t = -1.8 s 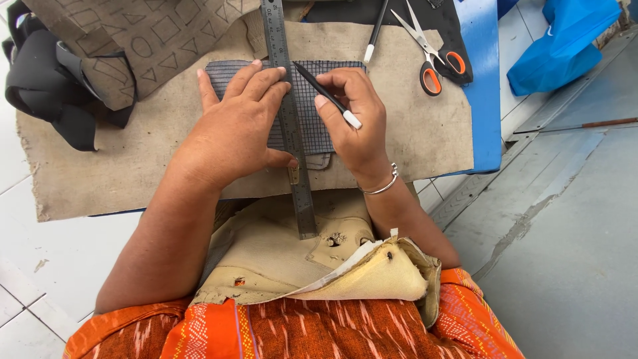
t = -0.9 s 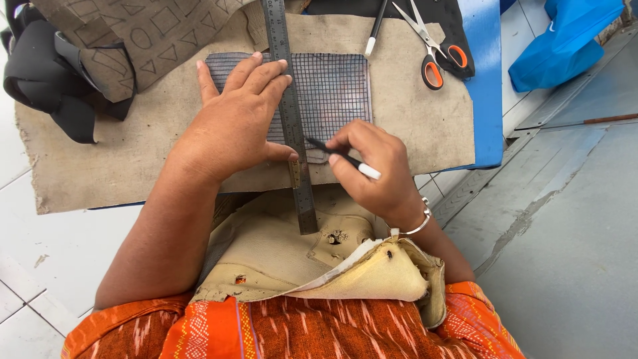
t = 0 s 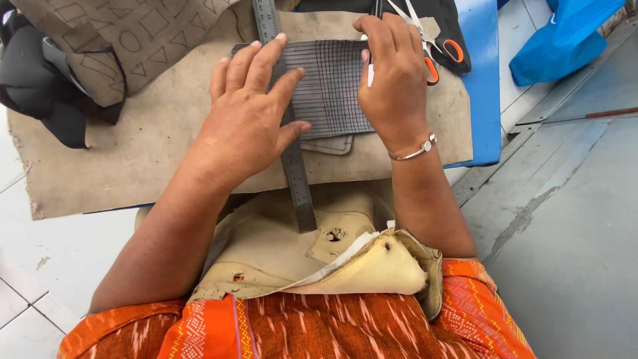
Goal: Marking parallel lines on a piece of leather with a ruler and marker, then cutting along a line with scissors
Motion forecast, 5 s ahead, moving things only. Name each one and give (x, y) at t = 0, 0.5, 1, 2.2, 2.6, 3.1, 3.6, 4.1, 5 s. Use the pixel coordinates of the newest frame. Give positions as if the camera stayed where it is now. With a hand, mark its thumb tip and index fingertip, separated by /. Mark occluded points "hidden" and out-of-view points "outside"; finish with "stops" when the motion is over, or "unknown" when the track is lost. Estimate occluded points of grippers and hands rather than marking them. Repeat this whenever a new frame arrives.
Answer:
metal ruler: (282, 100) (287, 106) (288, 106) (306, 103) (309, 103) (311, 100) (309, 101) (311, 101) (303, 103)
black marker with white end: (373, 50) (326, 93) (317, 86) (351, 80) (352, 82) (354, 81) (348, 84) (344, 84) (369, 96)
left hand: (307, 127)/(297, 73) (292, 139)/(280, 75) (290, 142)/(280, 76) (309, 138)/(301, 71) (312, 135)/(303, 68) (316, 129)/(302, 65) (315, 131)/(304, 64) (316, 132)/(305, 67) (308, 137)/(299, 68)
right hand: (375, 53)/(361, 24) (323, 100)/(320, 72) (313, 95)/(311, 70) (351, 87)/(345, 65) (352, 87)/(345, 67) (353, 87)/(348, 65) (346, 88)/(340, 68) (342, 89)/(337, 70) (366, 101)/(362, 76)

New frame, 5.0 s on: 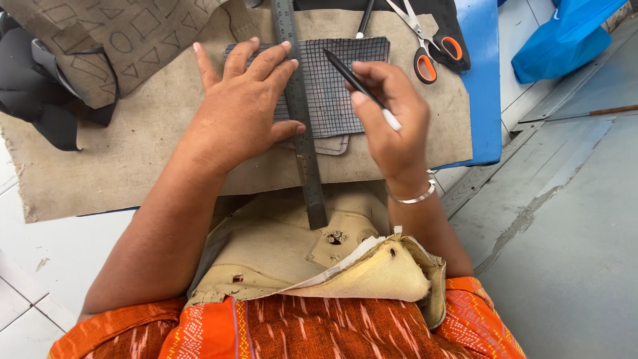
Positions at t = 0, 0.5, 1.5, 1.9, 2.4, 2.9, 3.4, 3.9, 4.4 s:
black marker with white end: (362, 90) (335, 80) (349, 150) (344, 92) (325, 79) (344, 149) (326, 79) (323, 94) (347, 135)
right hand: (358, 94)/(354, 69) (333, 86)/(328, 65) (346, 153)/(336, 143) (341, 97)/(336, 78) (323, 85)/(318, 65) (341, 151)/(332, 141) (324, 84)/(319, 65) (321, 95)/(314, 86) (341, 134)/(333, 125)

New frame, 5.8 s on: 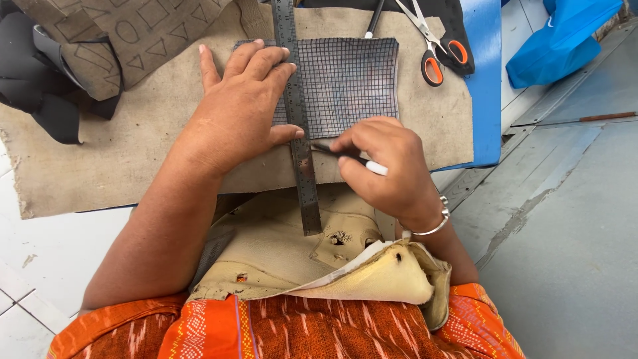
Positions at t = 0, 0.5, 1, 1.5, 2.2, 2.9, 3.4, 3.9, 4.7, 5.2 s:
metal ruler: (294, 100) (290, 101) (290, 102) (288, 103) (285, 103) (283, 105) stops
black marker with white end: (349, 159) (329, 77) (329, 104) (343, 92) (327, 99) (324, 75) (317, 76) (344, 164) (318, 84) (361, 145)
left hand: (300, 137)/(288, 67) (299, 140)/(286, 68) (295, 138)/(286, 68) (296, 141)/(284, 68) (291, 140)/(283, 70) (292, 141)/(280, 71) stops
right hand: (345, 158)/(336, 152) (326, 80)/(321, 64) (325, 106)/(319, 96) (339, 93)/(333, 81) (321, 101)/(316, 91) (320, 79)/(314, 64) (312, 80)/(306, 67) (336, 167)/(330, 163) (311, 86)/(304, 73) (342, 144)/(333, 137)

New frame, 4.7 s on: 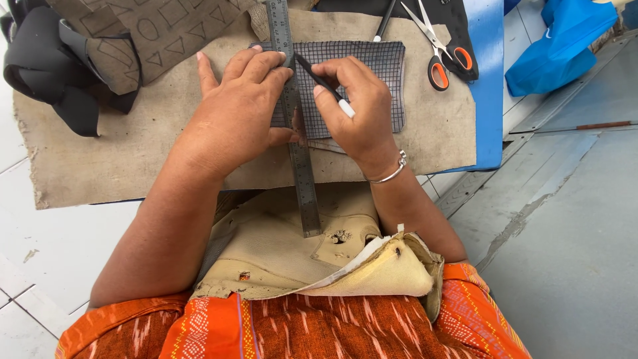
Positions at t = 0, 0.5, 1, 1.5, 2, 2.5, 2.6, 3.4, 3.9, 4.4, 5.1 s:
metal ruler: (292, 104) (292, 104) (294, 109) (301, 111) (312, 106) stops
black marker with white end: (325, 86) (367, 146) (334, 58) (327, 65) (330, 9) (340, 52) outside stops
grid-marked leather piece: (314, 92) (321, 89) (322, 89) (332, 87) outside outside (335, 39) (311, 36) outside outside outside
orange and black scissors: (437, 46) (437, 46) (437, 46) (439, 51) (437, 57) (428, 57) (390, 88) (389, 51) (377, 56) (385, 75) (379, 73)
left hand: (295, 142)/(284, 72) (294, 141)/(285, 71) (314, 83)/(305, 44) (299, 46)/(306, 47) outside outside (273, 10)/outside (261, 3)/outside (285, 6)/outside (293, 12)/outside (297, 38)/outside
right hand: (320, 87)/(315, 74) (350, 144)/(341, 136) (393, 60)/(412, 23) (435, 75)/(458, 46) (436, 82)/(451, 56) (419, 91)/(425, 54) (393, 95)/(394, 67) (405, 70)/(365, 54) (383, 87)/(370, 59) (397, 98)/(365, 69) (401, 106)/(367, 81)

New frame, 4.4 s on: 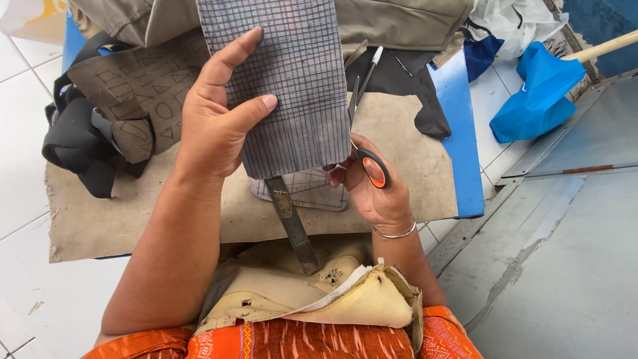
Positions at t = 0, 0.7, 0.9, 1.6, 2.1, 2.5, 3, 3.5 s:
grid-marked leather piece: (286, 75) (292, 89) (293, 107) (287, 61) (257, 61) (304, 88) (288, 94) (266, 64)
orange and black scissors: (355, 143) (350, 142) (350, 142) (325, 135) (342, 138) (324, 142) (325, 145) (328, 147)
left hand: (274, 101)/(254, 36) (277, 119)/(278, 55) (261, 100)/(252, 28) (275, 90)/(274, 82) (191, 91)/(188, 69) (284, 100)/(270, 91) (289, 107)/(288, 103) (287, 104)/(273, 85)
right hand: (369, 160)/(342, 136) (371, 167)/(345, 144) (373, 166)/(347, 144) (336, 156)/(313, 136) (358, 161)/(326, 140) (334, 170)/(313, 143) (334, 170)/(314, 145) (337, 174)/(318, 144)

